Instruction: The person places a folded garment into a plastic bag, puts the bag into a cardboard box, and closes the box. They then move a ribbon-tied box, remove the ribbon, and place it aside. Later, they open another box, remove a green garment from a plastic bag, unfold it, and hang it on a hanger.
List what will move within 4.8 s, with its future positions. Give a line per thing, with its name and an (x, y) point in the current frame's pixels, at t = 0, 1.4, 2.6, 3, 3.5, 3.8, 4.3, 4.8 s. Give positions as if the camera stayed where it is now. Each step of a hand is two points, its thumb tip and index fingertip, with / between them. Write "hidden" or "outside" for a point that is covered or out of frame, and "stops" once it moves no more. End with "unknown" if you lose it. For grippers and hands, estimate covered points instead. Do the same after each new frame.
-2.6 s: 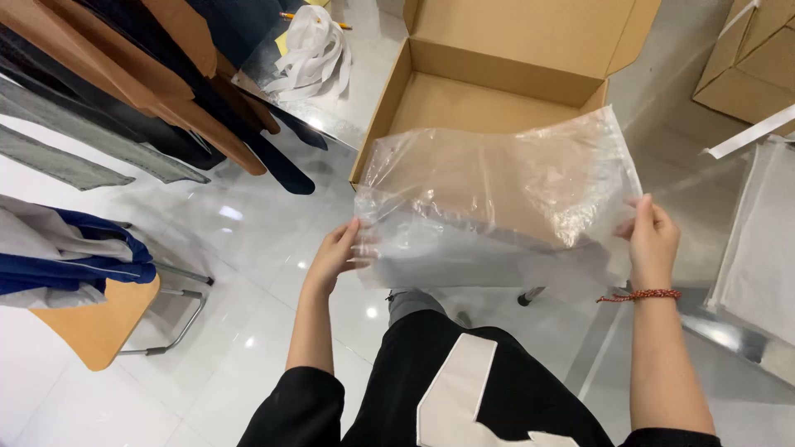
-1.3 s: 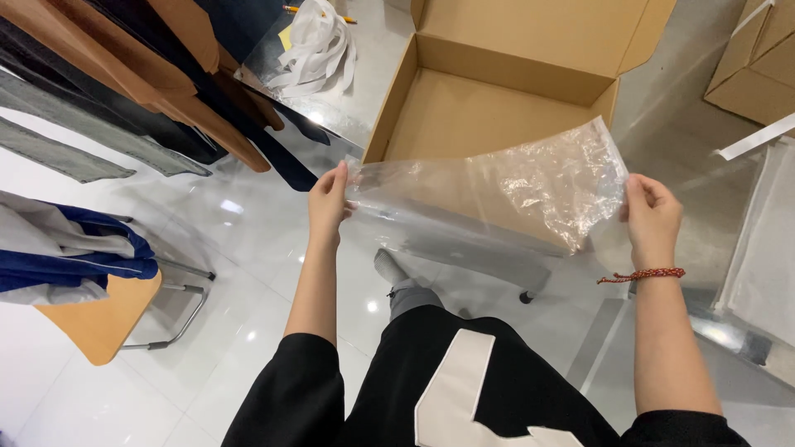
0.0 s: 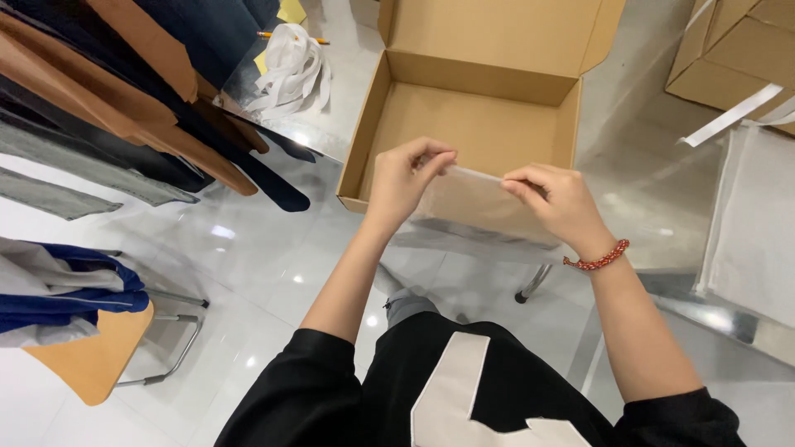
clear plastic zip bag: (472, 214) (499, 221) (502, 196) (505, 162) (520, 197) (521, 207) (544, 204) (581, 188)
left hand: (459, 159)/(456, 152) (513, 181)/(507, 174) (409, 173)/(393, 176) (347, 160)/(344, 165) (410, 233)/(406, 235) (414, 228)/(414, 223) (418, 198)/(421, 193) (419, 118)/(428, 120)
right hand: (504, 181)/(501, 183) (521, 176)/(519, 174) (624, 116)/(616, 131) (648, 100)/(633, 115) (630, 192)/(606, 200) (594, 262)/(580, 254) (659, 230)/(660, 231) (737, 180)/(758, 150)

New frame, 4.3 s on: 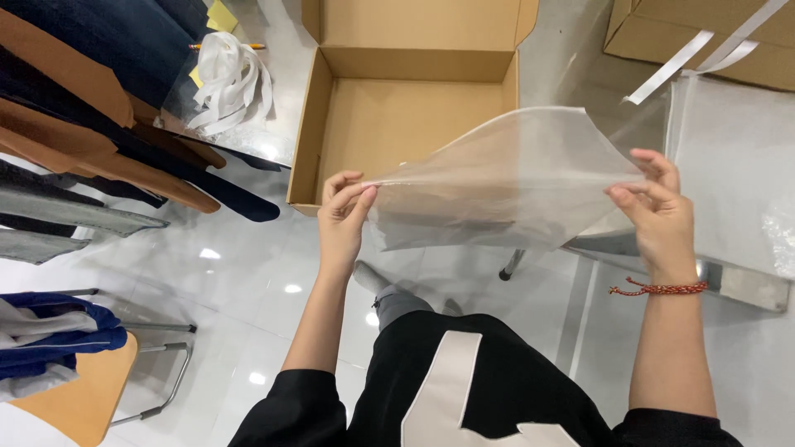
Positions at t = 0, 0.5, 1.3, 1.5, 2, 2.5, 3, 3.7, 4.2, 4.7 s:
clear plastic zip bag: (497, 180) (523, 159) (476, 191) (474, 195) (523, 191) (744, 173) (737, 180) (738, 168) (728, 165) (737, 155)
left hand: (372, 192)/(374, 187) (345, 111)/(356, 112) (381, 201)/(382, 196) (379, 198)/(379, 193) (415, 175)/(410, 159) (654, 77)/(669, 45) (664, 165)/(647, 167) (674, 163)/(667, 161) (661, 156)/(647, 153) outside
right hand: (613, 190)/(613, 191) (673, 131)/(690, 98) (570, 149)/(562, 155) (555, 206)/(557, 200) (625, 216)/(653, 205) outside (698, 254)/(727, 259) (790, 225)/outside (764, 163)/(790, 152) outside

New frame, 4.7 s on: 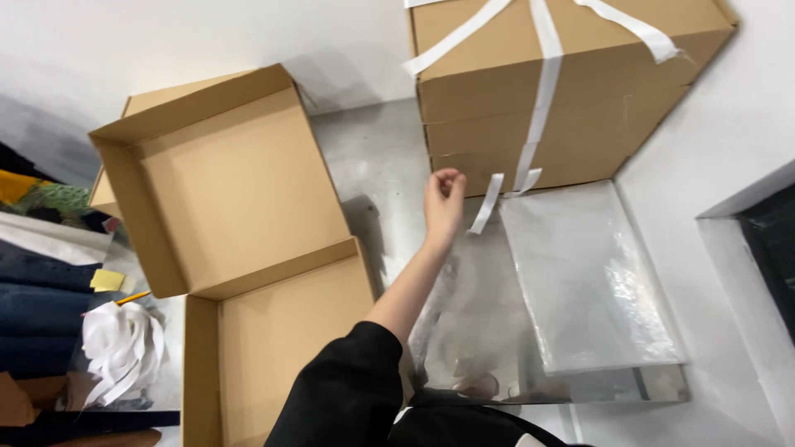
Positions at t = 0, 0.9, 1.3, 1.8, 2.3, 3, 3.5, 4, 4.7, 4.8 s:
plain cardboard mailer box: (267, 292) (267, 292) (267, 292) (299, 317) (309, 292) (292, 329) (306, 321) (283, 327) (236, 311) (236, 307)
left hand: (461, 177)/(455, 174) (164, 442)/(161, 434) (181, 405)/(179, 395) (177, 398)/(181, 378) (200, 363)/(189, 342) (187, 353)/(205, 334) (210, 372)/(200, 349) (146, 388)/(182, 357) (34, 405)/(75, 351) (33, 405)/(74, 350)
right hand: (578, 192)/(601, 174) (294, 248)/(284, 230) (247, 207)/(233, 189) (361, 179)/(379, 181) (379, 202)/(391, 212) (387, 328)/(386, 290) (438, 372)/(425, 338) (407, 357)/(406, 316) (396, 307)/(387, 304) (396, 310)/(387, 305)

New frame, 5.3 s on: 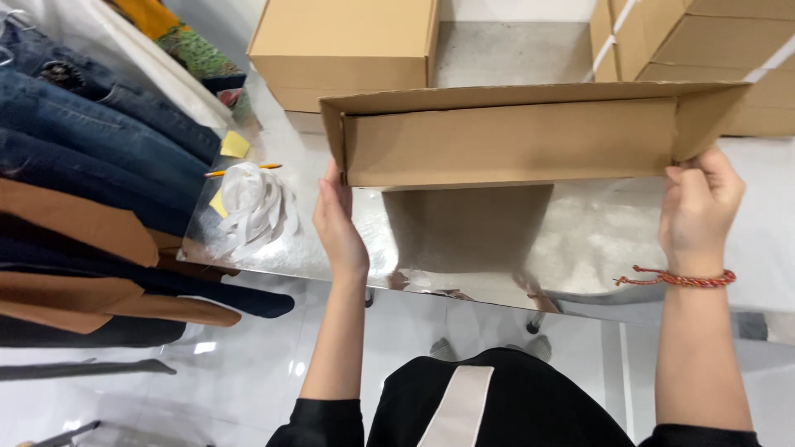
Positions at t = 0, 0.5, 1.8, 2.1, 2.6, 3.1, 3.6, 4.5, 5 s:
plain cardboard mailer box: (515, 134) (513, 134) (479, 88) (401, 74) outside outside stops
left hand: (322, 184)/(333, 158) (303, 159)/(303, 111) (312, 144)/(317, 136) (267, 133)/(246, 113) (329, 60)/(295, 69) (304, 40)/(296, 76) (364, 54)/(361, 70) (682, 33)/(667, 43) (717, 14)/(689, 22)
right hand: (670, 173)/(674, 164) (745, 139)/(753, 75) (665, 132)/(662, 90) (513, 112)/(526, 77) (417, 48)/outside (414, 40)/outside (451, 102)/(455, 85) outside outside

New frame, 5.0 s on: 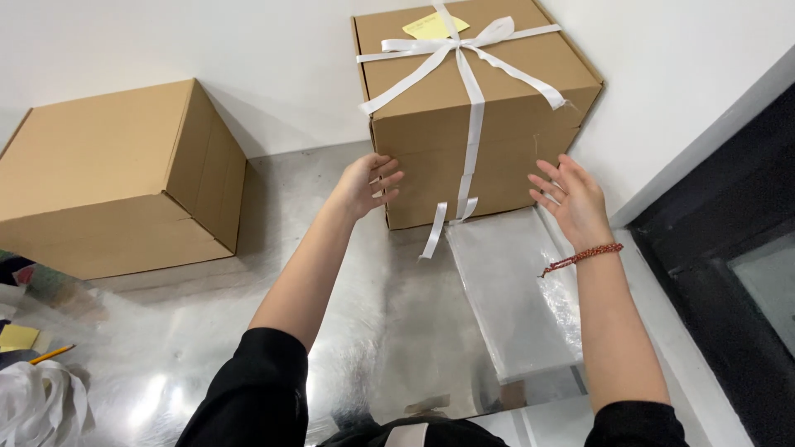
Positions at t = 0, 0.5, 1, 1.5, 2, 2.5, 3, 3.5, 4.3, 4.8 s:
cardboard gift box with ribbon: (470, 68) (474, 66) (471, 70) (350, 149) (285, 317) (248, 337) (249, 328) stops
white ribbon: (456, 43) (456, 38) (453, 39) (310, 139) (252, 317) (228, 336) (234, 329) stops
yellow sticky note: (435, 26) (439, 21) (437, 22) (256, 123) (206, 319) (187, 326) (195, 315) (170, 325) outside outside
left hand: (384, 160)/(386, 159) (372, 144)/(384, 152) (353, 148)/(354, 153) (210, 225)/(244, 214) (174, 422)/(177, 421) (140, 433)/(121, 423) (162, 338)/(158, 324) (160, 337)/(169, 339) outside outside
right hand: (562, 166)/(561, 156) (591, 113)/(591, 113) (577, 70)/(576, 88) (469, 127)/(464, 123) (372, 266)/(377, 264) (332, 298)/(349, 294) (225, 326)/(234, 285) (151, 365)/(143, 334) (86, 374)/(90, 345) (89, 370)/(90, 345)

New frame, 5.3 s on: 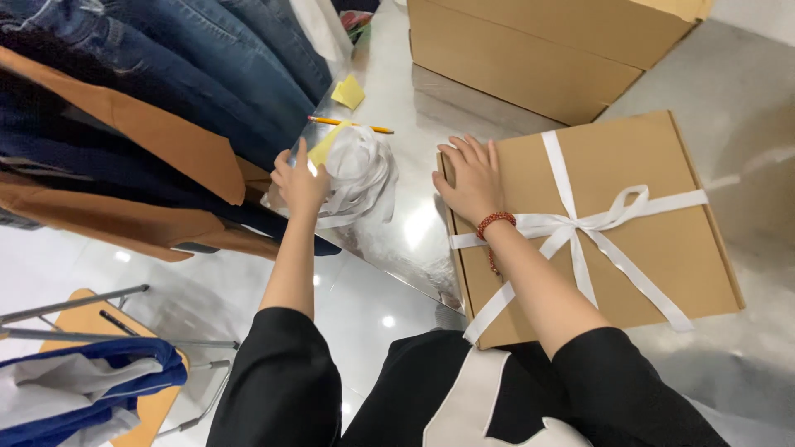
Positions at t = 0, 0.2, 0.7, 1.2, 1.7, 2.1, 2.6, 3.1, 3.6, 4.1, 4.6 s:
white ribbon: (574, 223) (574, 223) (574, 220) (567, 234) (578, 261) (620, 286) (612, 284) (589, 265) (706, 264) (683, 232) (650, 210)
left hand: (322, 168)/(303, 144) (366, 164)/(357, 147) (565, 260)/(560, 230) (569, 299)/(567, 298) (542, 394)/(538, 392) outside outside outside outside/(560, 435) (647, 425)/(652, 411) (574, 339)/(581, 322)
right hand: (434, 174)/(439, 149) (447, 164)/(451, 144) (612, 259)/(630, 251) (610, 289)/(619, 291) (654, 344)/(653, 339) outside (758, 353)/(785, 341) (578, 310)/(588, 305) outside outside (682, 239)/(682, 222)

